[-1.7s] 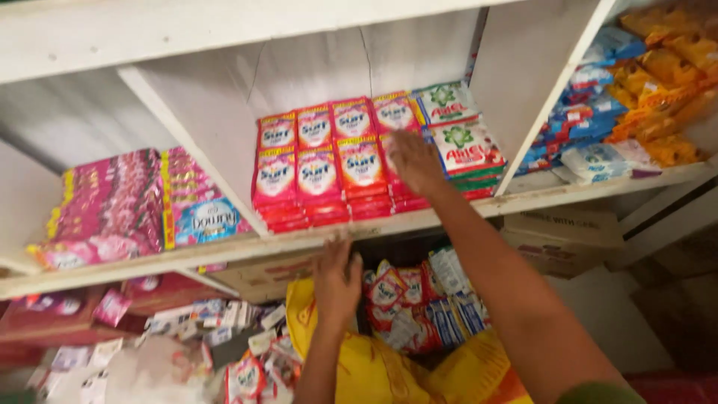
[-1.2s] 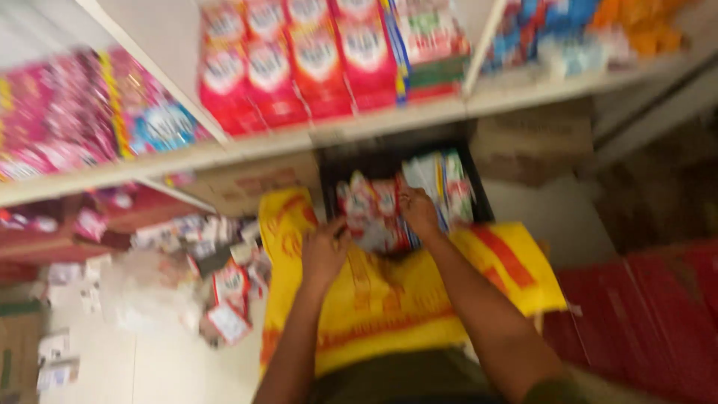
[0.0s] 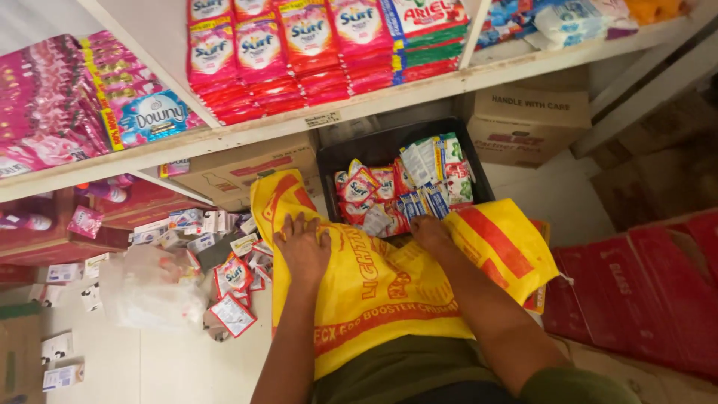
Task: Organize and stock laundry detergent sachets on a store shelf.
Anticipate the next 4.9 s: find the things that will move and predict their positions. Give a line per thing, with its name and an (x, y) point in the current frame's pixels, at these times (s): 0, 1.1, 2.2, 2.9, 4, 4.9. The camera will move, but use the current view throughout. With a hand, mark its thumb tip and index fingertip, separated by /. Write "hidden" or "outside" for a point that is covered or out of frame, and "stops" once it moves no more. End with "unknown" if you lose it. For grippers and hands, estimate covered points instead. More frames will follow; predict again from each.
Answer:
green and white Ariel detergent sachet: (422, 162) (422, 162) (437, 147) (404, 192) (391, 203) (400, 211)
left hand: (324, 234)/(315, 220) (327, 220)/(317, 209) (357, 197)/(349, 179) (383, 189)/(374, 174) (389, 197)/(389, 190) (383, 196)/(384, 193)
right hand: (413, 226)/(414, 227) (465, 154)/(462, 153) (451, 150)/(451, 139) (423, 188)/(415, 180) (413, 188)/(404, 183) (427, 189)/(424, 183)

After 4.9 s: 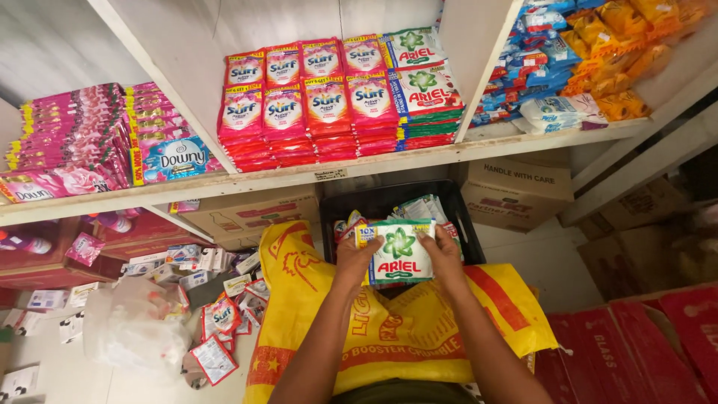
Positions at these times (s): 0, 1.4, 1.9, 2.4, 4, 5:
green and white Ariel detergent sachet: (396, 251) (414, 236) (415, 113) (410, 35) hidden hidden
left hand: (381, 238)/(383, 235) (386, 248)/(391, 228) (387, 130)/(387, 117) (390, 49)/(389, 34) (395, 131)/(396, 121) (362, 235)/(366, 232)
right hand: (421, 235)/(419, 230) (451, 221)/(442, 212) (452, 105)/(456, 84) (445, 22)/outside (417, 88)/(422, 98) (434, 250)/(438, 246)

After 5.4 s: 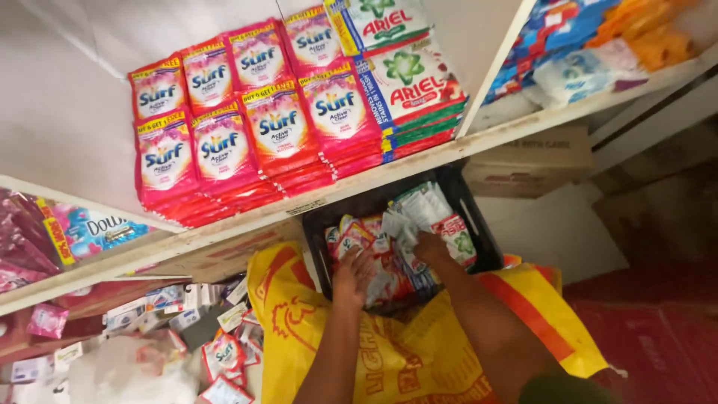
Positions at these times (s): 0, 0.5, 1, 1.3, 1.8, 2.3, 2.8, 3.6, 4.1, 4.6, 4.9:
green and white Ariel detergent sachet: (417, 258) (402, 271) (407, 286) (426, 296) (428, 288) (399, 76) (389, 73) (386, 66) stops
left hand: (350, 253)/(357, 247) (362, 250)/(380, 240) (374, 255)/(378, 255) (385, 266)/(388, 256) (408, 280)/(400, 263) (377, 93)/(360, 70) (377, 84)/(367, 57) (383, 84)/(374, 55) (384, 82)/(375, 57) (319, 89)/(287, 65) (321, 89)/(287, 67)
right hand: (419, 247)/(420, 240) (438, 247)/(439, 244) (442, 247)/(434, 245) (455, 245)/(450, 245) (460, 242)/(457, 239) (441, 42)/(439, 25) (407, 40)/(396, 12) (386, 60)/(390, 35) (387, 59)/(389, 36) stops

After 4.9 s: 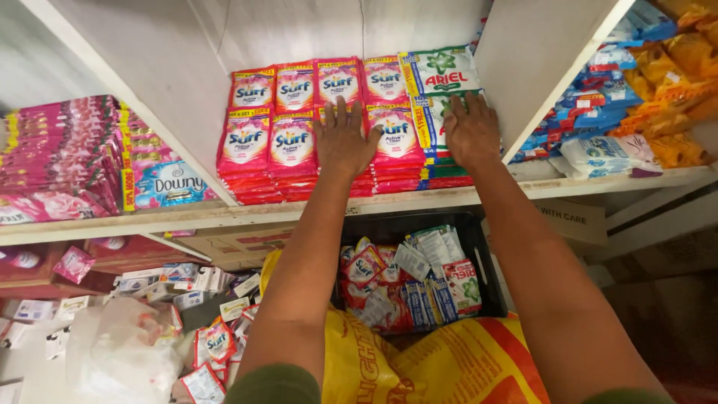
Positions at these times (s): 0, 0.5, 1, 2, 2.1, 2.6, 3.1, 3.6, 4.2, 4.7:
left hand: (380, 127)/(354, 102) (328, 124)/(298, 97) (325, 134)/(298, 110) (341, 129)/(313, 100) (354, 137)/(336, 108) (353, 139)/(340, 114) (361, 186)/(355, 149) (351, 204)/(349, 168) (321, 310)/(313, 295) (359, 281)/(356, 274)
right hand: (451, 116)/(455, 96) (449, 114)/(454, 96) (442, 108)/(450, 89) (365, 129)/(375, 103) (366, 129)/(374, 103) (366, 127)/(375, 102) (353, 144)/(352, 118) (354, 179)/(354, 145) (428, 323)/(430, 319) (430, 309)/(429, 314)

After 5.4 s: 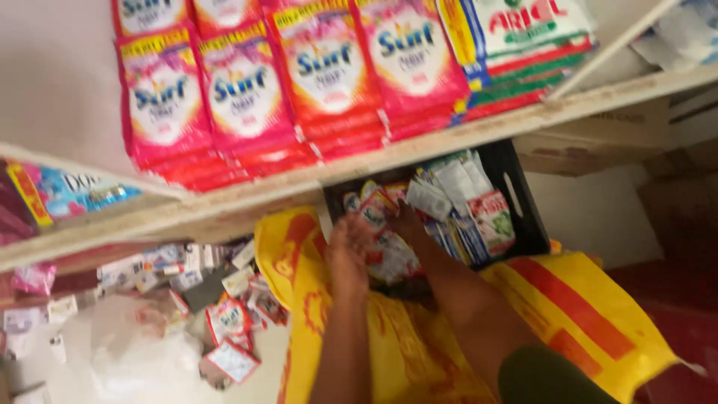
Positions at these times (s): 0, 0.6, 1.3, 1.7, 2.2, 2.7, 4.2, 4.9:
pink Surf detergent sachet: (376, 210) (369, 208) (495, 297) (532, 322) (504, 331) (484, 339) (453, 295) (471, 235)
left hand: (340, 226)/(351, 219) (341, 229)/(351, 225) (440, 257)/(445, 242) (495, 279)/(480, 264) (454, 296)/(446, 285) (411, 284)/(433, 269) (433, 289)/(432, 273) (425, 263)/(430, 251)
right hand: (385, 217)/(398, 202) (379, 221)/(382, 215) (509, 251)/(505, 244) (535, 247)/(525, 245) (518, 250)/(506, 244) (511, 256)/(500, 251) (493, 248)/(479, 243) (497, 168)/(487, 171)

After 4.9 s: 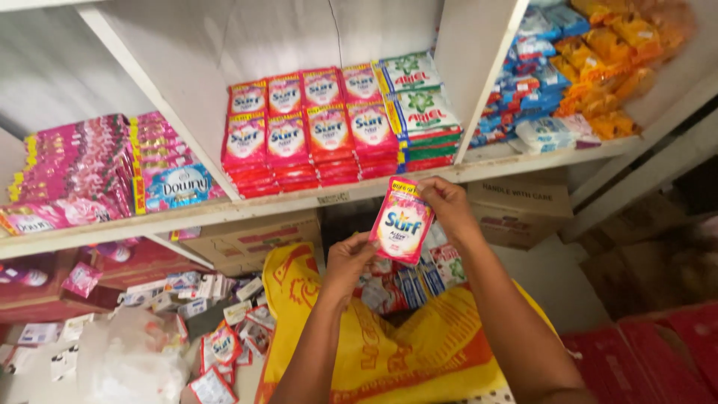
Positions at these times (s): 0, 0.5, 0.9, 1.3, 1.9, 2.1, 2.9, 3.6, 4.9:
pink Surf detergent sachet: (403, 221) (384, 116) (374, 83) (372, 87) stops
left hand: (375, 242)/(380, 238) (358, 128)/(359, 124) (354, 88)/(349, 85) (360, 92)/(354, 88) (365, 82)/(365, 67) (396, 79)/(389, 59) (388, 82)/(380, 60) (337, 252)/(346, 252) (337, 237)/(343, 235)
right hand: (422, 188)/(416, 189) (400, 76)/(400, 73) (389, 45)/(388, 44) (381, 60)/(374, 50) (396, 57)/(387, 41) (442, 82)/(425, 75) (437, 177)/(427, 174) (388, 301)/(389, 300) (352, 283)/(353, 276)

